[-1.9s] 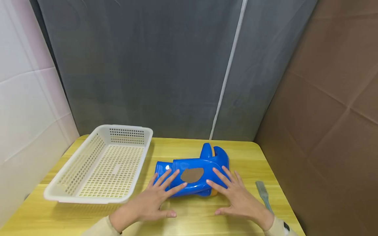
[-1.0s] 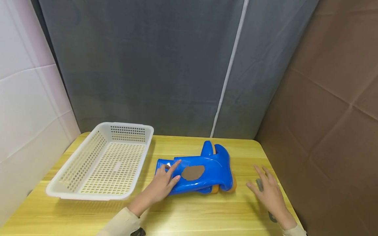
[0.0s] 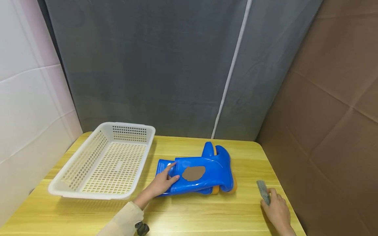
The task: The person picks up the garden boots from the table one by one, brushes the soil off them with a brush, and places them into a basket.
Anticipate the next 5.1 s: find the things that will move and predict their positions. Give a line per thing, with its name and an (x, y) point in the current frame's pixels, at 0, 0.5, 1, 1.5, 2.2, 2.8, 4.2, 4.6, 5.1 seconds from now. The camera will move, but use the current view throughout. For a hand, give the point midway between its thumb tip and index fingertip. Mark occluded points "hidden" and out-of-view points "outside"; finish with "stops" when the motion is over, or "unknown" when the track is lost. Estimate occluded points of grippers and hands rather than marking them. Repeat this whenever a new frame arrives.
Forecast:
blue rubber garden boot: (207, 172) (207, 172) (207, 171) (207, 171) (212, 172) (214, 174) (214, 181) stops
grey scrubbing brush: (266, 196) (265, 195) (264, 195) (263, 191) (258, 173) (244, 165) (226, 168) (224, 169) (221, 170)
brown clump of soil: (194, 173) (194, 172) (194, 171) (194, 169) (205, 169) (207, 173) (207, 181) stops
left hand: (170, 168) (169, 167) (170, 166) (173, 163) (185, 164) (189, 168) (189, 178) stops
right hand: (256, 195) (259, 196) (258, 197) (257, 196) (251, 177) (238, 170) (222, 169) (219, 170) (218, 171)

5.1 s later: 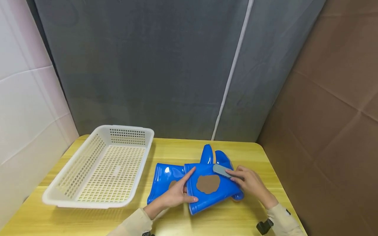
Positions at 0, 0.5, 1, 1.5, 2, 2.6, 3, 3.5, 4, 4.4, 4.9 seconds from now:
grey scrubbing brush: (226, 172) (225, 176) (223, 183) (223, 183) (223, 171) (221, 176) (220, 182) (220, 188) (220, 176) (215, 169) (215, 175)
right hand: (220, 173) (219, 177) (217, 183) (218, 183) (218, 170) (215, 175) (214, 181) (214, 186) (215, 175) (210, 168) (210, 173)

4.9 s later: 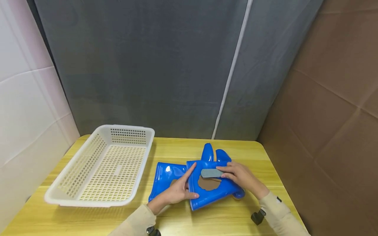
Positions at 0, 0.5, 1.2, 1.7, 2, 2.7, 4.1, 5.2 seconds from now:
grey scrubbing brush: (216, 174) (217, 179) (218, 181) (216, 173) (214, 167) (212, 169) (218, 178) (211, 174)
right hand: (210, 171) (212, 176) (213, 178) (211, 171) (209, 165) (207, 167) (213, 175) (206, 172)

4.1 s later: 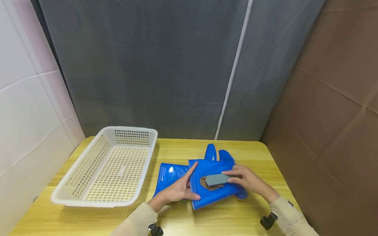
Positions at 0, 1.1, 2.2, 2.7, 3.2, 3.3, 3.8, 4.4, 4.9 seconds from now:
grey scrubbing brush: (221, 179) (214, 175) (221, 187) (216, 172) (214, 176) (215, 177) (215, 184) (218, 193) (220, 197)
brown clump of soil: (210, 186) (212, 186) (206, 183) (212, 186) (213, 186) (213, 187) (212, 192) (212, 199) (205, 203)
right hand: (216, 176) (209, 172) (217, 183) (212, 170) (209, 174) (210, 176) (211, 182) (215, 189) (216, 193)

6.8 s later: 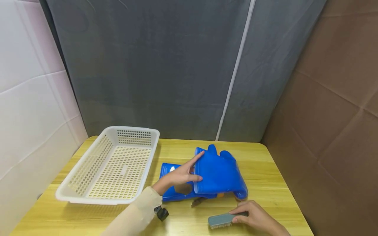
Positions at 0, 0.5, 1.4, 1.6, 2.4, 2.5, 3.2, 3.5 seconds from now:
blue rubber garden boot: (220, 174) (224, 171) (232, 169) (234, 169) (235, 167) stops
left hand: (195, 163) (203, 158) (221, 150) (223, 150) (232, 142) (233, 141) (237, 140) (240, 141)

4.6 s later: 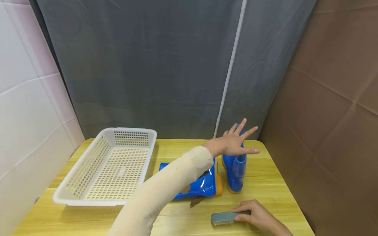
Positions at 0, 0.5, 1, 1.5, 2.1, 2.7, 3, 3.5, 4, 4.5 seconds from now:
blue rubber garden boot: (235, 165) (235, 165) (235, 165) (235, 165) (235, 165) (243, 168) (241, 168) (241, 168) (247, 169) (243, 168)
left hand: (248, 138) (255, 139) (262, 140) (263, 141) (267, 141) (267, 142) (262, 141) (258, 141) (268, 140) (262, 144)

